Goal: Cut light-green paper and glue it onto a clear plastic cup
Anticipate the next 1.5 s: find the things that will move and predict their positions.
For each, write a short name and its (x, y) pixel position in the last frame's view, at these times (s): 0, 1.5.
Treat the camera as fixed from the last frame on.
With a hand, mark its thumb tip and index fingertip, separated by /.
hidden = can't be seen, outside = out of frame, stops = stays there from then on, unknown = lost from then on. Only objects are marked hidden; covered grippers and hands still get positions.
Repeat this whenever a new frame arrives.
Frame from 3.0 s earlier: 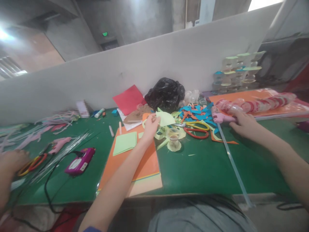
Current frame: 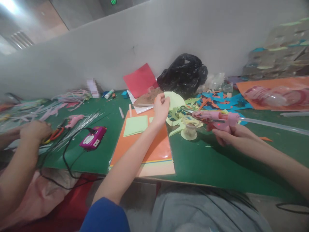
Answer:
pink hot glue gun: (218, 119) (227, 122)
right hand: (211, 131)/(221, 143) (216, 133)/(228, 143)

